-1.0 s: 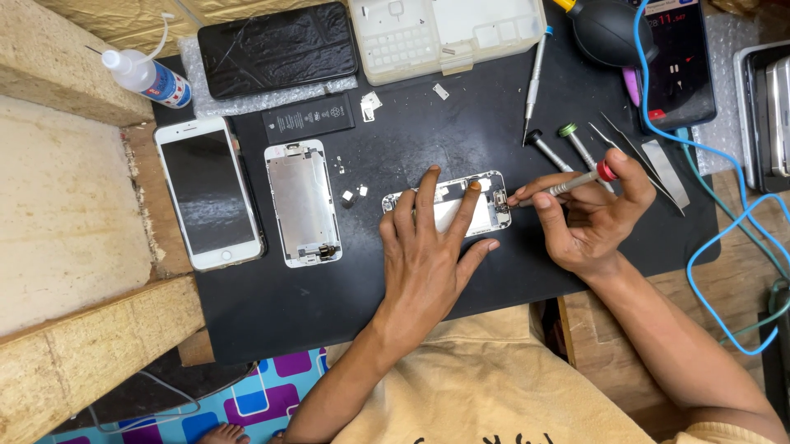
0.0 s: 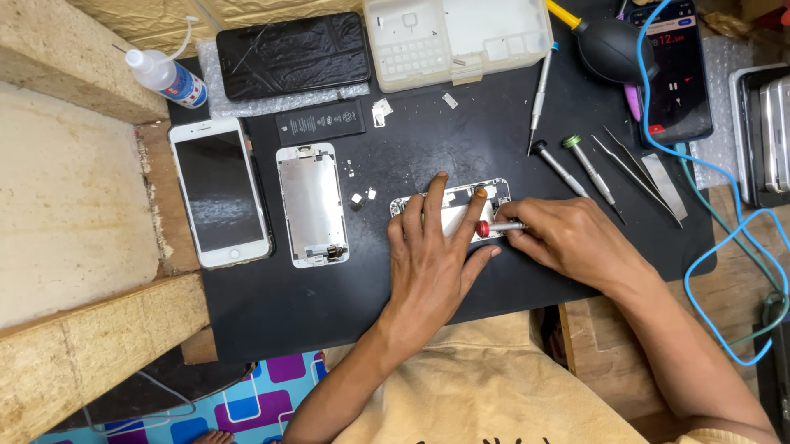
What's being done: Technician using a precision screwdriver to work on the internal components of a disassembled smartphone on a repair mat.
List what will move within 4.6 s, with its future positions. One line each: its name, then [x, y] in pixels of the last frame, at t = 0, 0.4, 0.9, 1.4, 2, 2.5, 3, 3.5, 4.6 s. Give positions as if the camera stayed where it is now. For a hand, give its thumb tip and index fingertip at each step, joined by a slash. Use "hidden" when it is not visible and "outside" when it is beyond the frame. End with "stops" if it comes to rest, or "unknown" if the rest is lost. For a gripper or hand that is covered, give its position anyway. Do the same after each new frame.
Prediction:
red-capped precision screwdriver: [516, 226] [528, 162] [543, 108] [561, 110] [554, 105] [558, 101] [562, 105] [530, 161] [507, 176]
right hand: [507, 234]/[505, 217] [516, 170]/[509, 154] [538, 127]/[519, 112] [534, 117]/[603, 67] [530, 109]/[589, 67] [534, 97]/[593, 60] [537, 102]/[612, 59] [504, 162]/[559, 134] [490, 182]/[526, 163]

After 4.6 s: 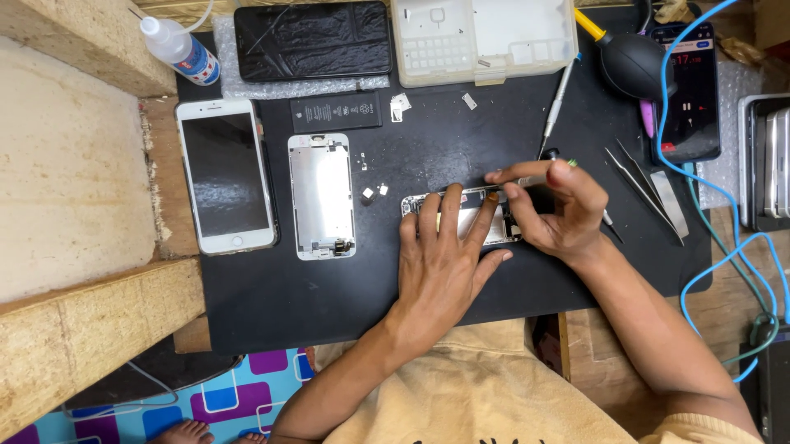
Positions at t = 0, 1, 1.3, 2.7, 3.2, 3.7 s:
red-capped precision screwdriver: [531, 181] [521, 191] [524, 189] [514, 219] [514, 218] [509, 225]
left hand: [508, 248]/[491, 195] [508, 251]/[493, 201] [509, 253]/[495, 200] [494, 258]/[474, 209] stops
right hand: [509, 186]/[556, 169] [504, 193]/[536, 182] [503, 191]/[539, 171] [514, 211]/[497, 203] [515, 208]/[497, 202] [513, 220]/[491, 200]

